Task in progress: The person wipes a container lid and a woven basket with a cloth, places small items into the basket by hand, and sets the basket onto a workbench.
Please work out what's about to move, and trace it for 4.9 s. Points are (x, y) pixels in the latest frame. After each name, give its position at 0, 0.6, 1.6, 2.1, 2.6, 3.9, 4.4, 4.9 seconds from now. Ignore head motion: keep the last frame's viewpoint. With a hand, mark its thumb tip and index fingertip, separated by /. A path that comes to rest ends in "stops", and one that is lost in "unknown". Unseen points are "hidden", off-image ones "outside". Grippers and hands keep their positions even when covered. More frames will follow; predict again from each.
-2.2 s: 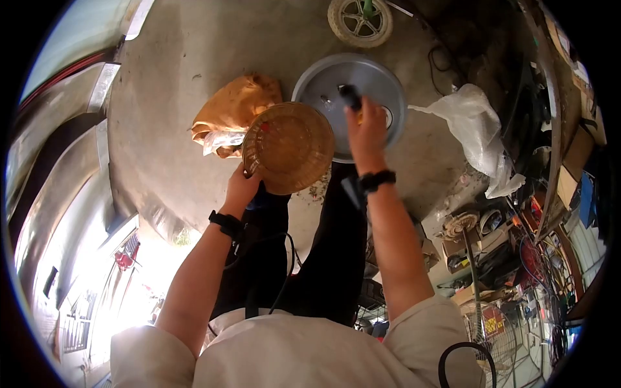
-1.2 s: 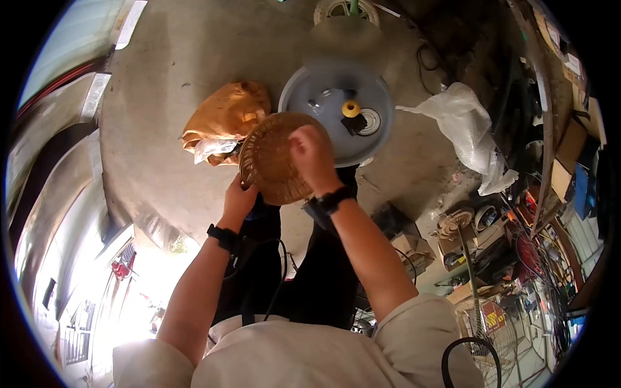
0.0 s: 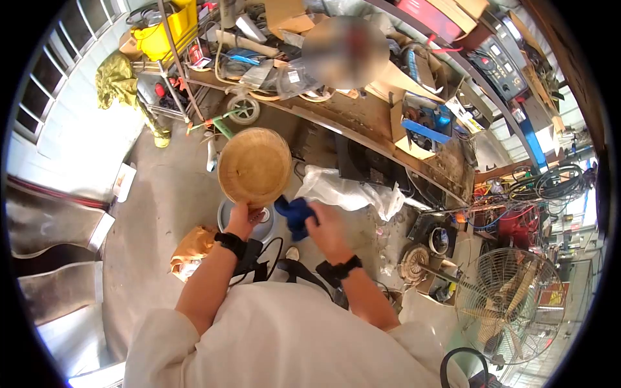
round woven basket: (254, 167) (313, 191) (299, 178) (268, 182) (252, 181) (249, 228) (226, 182) hidden
dark blue cloth: (295, 215) (380, 213) (324, 200) (304, 186) (282, 199) (274, 185) (263, 172) hidden
left hand: (249, 198)/(256, 201) (292, 216)/(302, 220) (277, 208)/(284, 217) (259, 198)/(246, 178) (254, 192)/(250, 178) (249, 221)/(249, 210) (217, 200)/(218, 187) (161, 184)/(163, 175)
right hand: (309, 216)/(309, 204) (385, 220)/(389, 209) (327, 201)/(345, 174) (308, 181)/(312, 166) (281, 199)/(284, 181) (262, 198)/(261, 175) (243, 195)/(234, 170) (169, 193)/(168, 180)

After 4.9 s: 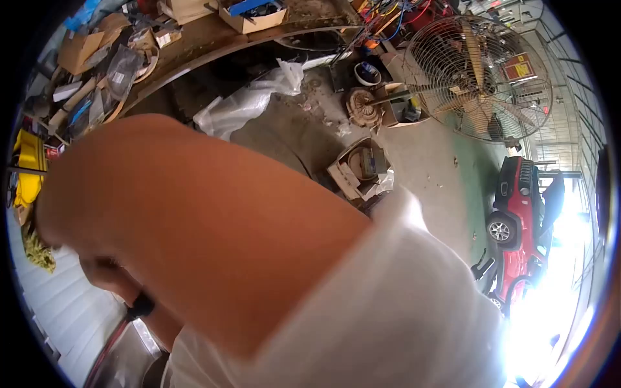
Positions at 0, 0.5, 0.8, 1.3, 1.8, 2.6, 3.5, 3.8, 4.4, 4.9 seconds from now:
round woven basket: hidden hidden hidden (47, 228) (125, 223) (115, 200) (99, 206) (98, 209) (115, 231) (105, 224)
dark blue cloth: hidden hidden hidden (63, 224) (79, 208) (122, 173) (95, 200) (121, 154) (93, 209) (119, 183)
left hand: (81, 242)/(80, 235) (93, 262)/(89, 257) (95, 269)/(90, 264) (79, 280)/(73, 276) (120, 239)/(112, 227) (114, 228)/(114, 219) (92, 236)/(103, 232) (92, 243)/(107, 250) (113, 240)/(118, 250) (96, 240)/(89, 239)
right hand: (79, 240)/(73, 232) (84, 247)/(80, 240) (85, 255)/(84, 248) (66, 293)/(63, 282) (88, 188)/(79, 183) (81, 149)/(79, 141) (85, 190)/(72, 181) (95, 130)/(93, 122) (74, 196)/(71, 187) (84, 152)/(97, 150)

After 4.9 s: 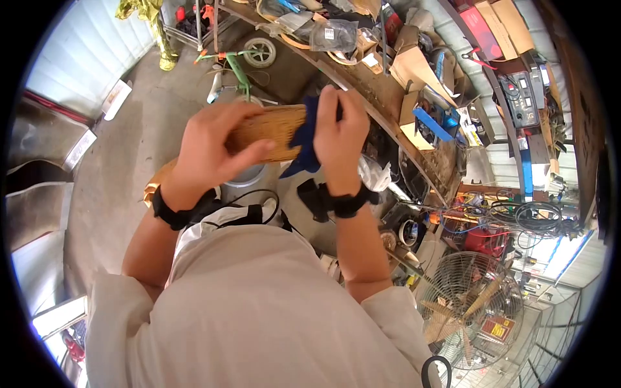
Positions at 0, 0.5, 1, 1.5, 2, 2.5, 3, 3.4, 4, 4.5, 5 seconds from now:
round woven basket: (272, 133) (257, 133) (248, 139) (283, 98) (276, 107) (257, 117) (259, 129) (273, 118) (281, 115) (267, 128) (259, 114)
dark blue cloth: (309, 136) (292, 139) (274, 138) (295, 118) (296, 130) (293, 116) (299, 130) (282, 135) (289, 135) (286, 148) (293, 128)
left hand: (260, 131)/(248, 115) (222, 96)/(222, 129) (224, 102)/(225, 132) (218, 85)/(227, 118) (213, 87)/(226, 111) (209, 89)/(217, 120) (211, 100)/(215, 128) (272, 97)/(263, 109) (281, 158)/(244, 151) (268, 161)/(243, 156) (236, 125)/(228, 136)
right hand: (328, 90)/(329, 101) (304, 104)/(307, 97) (281, 108)/(286, 97) (248, 119)/(250, 106) (321, 92)/(323, 87) (311, 75)/(313, 71) (319, 83)/(318, 86) (292, 96)/(299, 98) (294, 109)/(306, 112) (291, 102)/(300, 106) (323, 82)/(320, 88)

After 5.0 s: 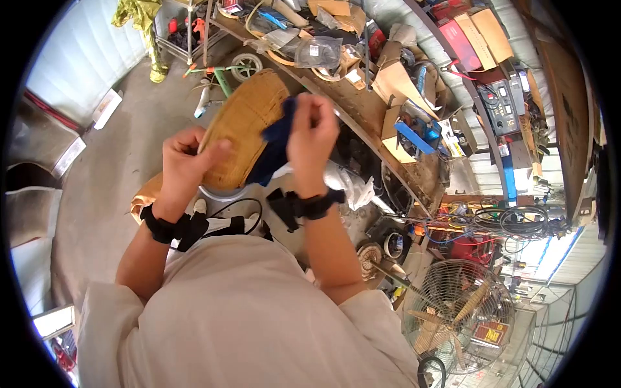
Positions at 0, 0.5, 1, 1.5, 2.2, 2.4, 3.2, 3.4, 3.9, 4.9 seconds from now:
round woven basket: (244, 129) (240, 118) (247, 105) (262, 96) (261, 136) (257, 148) (239, 149) (240, 143) (235, 146) (247, 118)
dark blue cloth: (276, 143) (335, 147) (249, 142) (306, 146) (298, 139) (294, 151) (265, 165) (257, 159) (257, 155) (326, 152)
left hand: (224, 139)/(216, 149) (195, 108)/(199, 123) (232, 106)/(239, 109) (261, 157)/(251, 141) (261, 181)/(249, 163) (255, 193)/(245, 172) (211, 114)/(206, 147) (212, 118)/(205, 152) (207, 114)/(203, 148) (212, 141)/(204, 94)
right hand: (303, 100)/(301, 105) (349, 141)/(352, 123) (262, 125)/(281, 88) (321, 127)/(302, 108) (303, 140)/(297, 112) (310, 132)/(301, 119) (284, 130)/(286, 124) (271, 133)/(273, 130) (274, 139)/(277, 127) (374, 129)/(363, 142)

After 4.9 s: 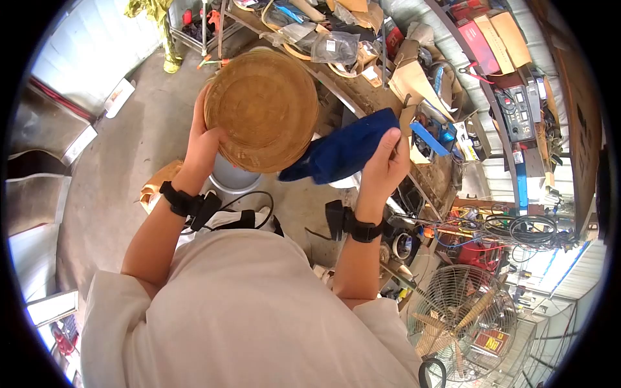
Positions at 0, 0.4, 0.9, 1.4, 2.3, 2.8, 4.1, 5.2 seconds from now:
round woven basket: (261, 112) (273, 151) (265, 149) (269, 151) (287, 140) (268, 145) (272, 133) (249, 168)
dark blue cloth: (342, 149) (293, 125) (286, 131) (283, 136) (275, 122) (254, 139) (264, 144) (258, 147)
left hand: (225, 133)/(218, 86) (252, 151)/(268, 103) (247, 148)/(264, 99) (245, 153)/(261, 103) (233, 111)/(256, 116) (241, 125)/(248, 123) (232, 109)/(248, 111) (241, 128)/(249, 130)
right hand: (392, 128)/(380, 141) (297, 108)/(302, 99) (300, 96)/(299, 93) (300, 98)/(304, 91) (244, 141)/(233, 130) (246, 163)/(234, 157) (251, 188)/(244, 179) (254, 168)/(260, 154)

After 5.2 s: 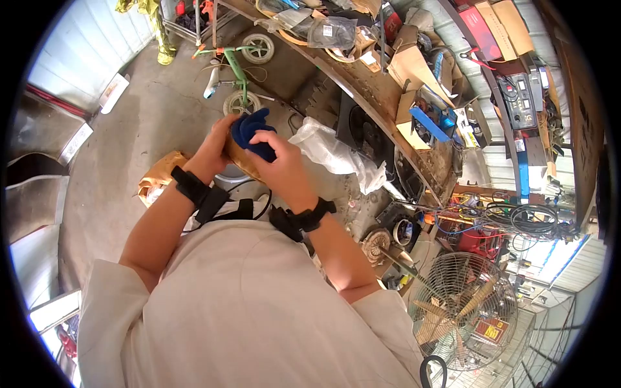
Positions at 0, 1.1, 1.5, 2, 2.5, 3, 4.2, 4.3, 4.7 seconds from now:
round woven basket: (246, 155) (264, 143) (257, 121) (266, 137) (273, 122) (259, 96) (276, 157) (239, 146) (165, 177)
dark blue cloth: (254, 133) (289, 115) (258, 122) (252, 122) (257, 155) (375, 126) (262, 172) (247, 164) (248, 157)
left hand: (236, 114)/(245, 116) (234, 133)/(250, 89) (211, 117)/(229, 73) (228, 134)/(243, 87) (245, 136)/(260, 86) (247, 127)/(269, 93) (245, 156)/(244, 128) (209, 150)/(204, 131) (149, 179)/(146, 173)
right hand: (251, 155)/(257, 140) (274, 133)/(265, 116) (267, 157)/(240, 139) (258, 137)/(246, 123) (268, 160)/(257, 152) (389, 147)/(389, 138) (275, 174)/(268, 160) (272, 166)/(262, 152) (257, 155)/(256, 146)

